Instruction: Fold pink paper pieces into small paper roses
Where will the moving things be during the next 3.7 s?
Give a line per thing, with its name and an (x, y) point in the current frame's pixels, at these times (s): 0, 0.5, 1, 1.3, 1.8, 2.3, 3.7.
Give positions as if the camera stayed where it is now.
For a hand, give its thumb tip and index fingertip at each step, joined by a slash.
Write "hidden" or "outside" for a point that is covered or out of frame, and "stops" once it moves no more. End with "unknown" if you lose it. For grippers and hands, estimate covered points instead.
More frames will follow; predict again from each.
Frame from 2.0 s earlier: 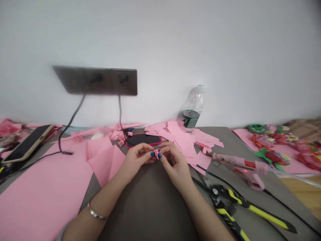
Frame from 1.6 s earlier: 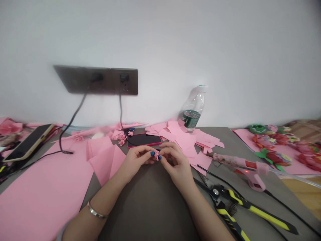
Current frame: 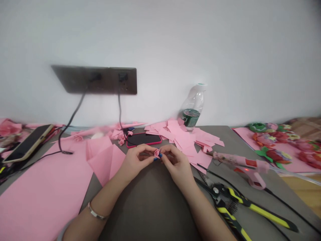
left hand: (156, 157)/(158, 152) (156, 154)/(159, 145) (155, 148)/(153, 150) (156, 152)/(153, 152) (157, 154)/(156, 155) (157, 152)/(155, 159) (156, 151)/(156, 152)
right hand: (160, 153)/(160, 154) (158, 154)/(158, 146) (159, 153)/(157, 145) (159, 152)/(161, 152) stops

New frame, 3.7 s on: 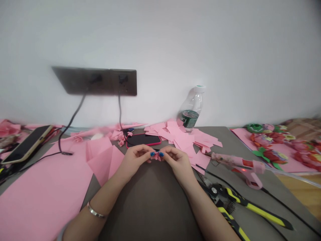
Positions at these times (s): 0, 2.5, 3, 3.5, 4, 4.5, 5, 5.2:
small pink paper rose: (157, 156) (136, 133) stops
small pink paper square: hidden hidden hidden (127, 137) (139, 137) (146, 147) (151, 146) (150, 143)
large creased pink paper sheet: (105, 165) (100, 171) (100, 164) stops
left hand: (155, 152)/(156, 153) (162, 176)/(159, 178) unknown
right hand: (160, 151)/(160, 155) (105, 151)/(91, 144) (103, 139)/(103, 139) (133, 137)/(136, 139) (139, 134)/(141, 141) (152, 140)/(156, 153) (154, 137)/(148, 142) (149, 141)/(152, 142)

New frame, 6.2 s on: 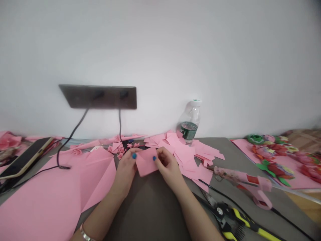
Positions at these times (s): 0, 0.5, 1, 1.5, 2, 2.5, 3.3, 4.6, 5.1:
small pink paper square: (146, 161) (148, 158) (151, 158) (148, 161) (146, 161) (149, 157) (143, 160) (153, 168) (153, 168)
left hand: (138, 151)/(142, 152) (146, 157)/(146, 158) (142, 164)/(154, 156) (148, 160)/(147, 167) (142, 154)/(144, 163) (136, 150)/(145, 153) (143, 154)/(142, 153) (154, 164)/(159, 163) (153, 164)/(157, 167)
right hand: (153, 157)/(154, 158) (153, 155)/(154, 153) (155, 153)/(154, 153) (149, 157)/(158, 166) (144, 168)/(151, 166) (154, 156)/(155, 155) (145, 171)/(141, 172) (151, 160)/(153, 161) (152, 159)/(154, 163)

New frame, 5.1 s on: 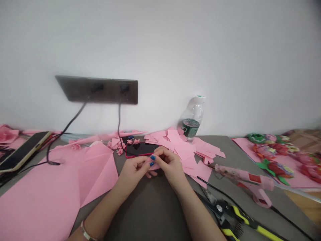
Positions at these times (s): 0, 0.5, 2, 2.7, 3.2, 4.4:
small pink paper square: (153, 165) (151, 165) (150, 159) (147, 167) (146, 159) (149, 159)
left hand: (154, 160)/(158, 164) (147, 157)/(144, 160) (148, 155)/(144, 163) (147, 155)/(146, 160) (139, 153)/(138, 158) (144, 153)/(145, 155)
right hand: (152, 155)/(155, 159) (154, 154)/(157, 159) (153, 152)/(155, 158) (148, 158)/(151, 163) (143, 163)/(142, 164) (148, 157)/(148, 158)

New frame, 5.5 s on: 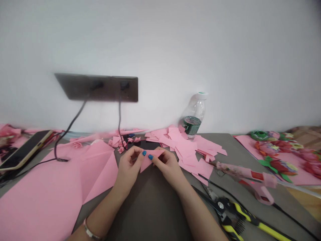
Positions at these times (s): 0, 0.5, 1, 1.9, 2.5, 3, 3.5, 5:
small pink paper square: (149, 158) (149, 158) (148, 157) (148, 157) (146, 161) (158, 153) (157, 152) (148, 154)
left hand: (145, 151)/(145, 156) (146, 151)/(145, 155) (140, 153)/(142, 156) (138, 153)/(140, 156) (149, 153)/(150, 159) (159, 163)/(151, 176) (157, 160)/(153, 164) (148, 152)/(145, 149)
right hand: (149, 155)/(153, 159) (148, 155)/(152, 159) (146, 157)/(152, 162) (166, 143)/(166, 159) (156, 152)/(159, 165) (169, 143)/(174, 156) (166, 145)/(169, 156) (154, 152)/(157, 160)

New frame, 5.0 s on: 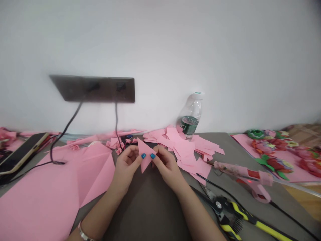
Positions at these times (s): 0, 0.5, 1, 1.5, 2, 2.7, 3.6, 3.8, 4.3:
small pink paper square: (145, 155) (144, 158) (151, 151) (147, 151) (151, 157) (147, 161) (147, 162) stops
left hand: (145, 153)/(143, 150) (139, 151)/(136, 162) (151, 161)/(149, 146) (143, 152)/(146, 151) (140, 154)/(143, 155) (148, 153)/(147, 160) (144, 153)/(145, 156) (145, 152)/(145, 157) (145, 152)/(143, 159)
right hand: (151, 153)/(154, 161) (151, 153)/(151, 159) (150, 152)/(158, 159) (154, 151)/(156, 152) (160, 149)/(157, 153) (149, 153)/(153, 159) (150, 153)/(152, 158) (150, 152)/(152, 158) (151, 152)/(154, 161)

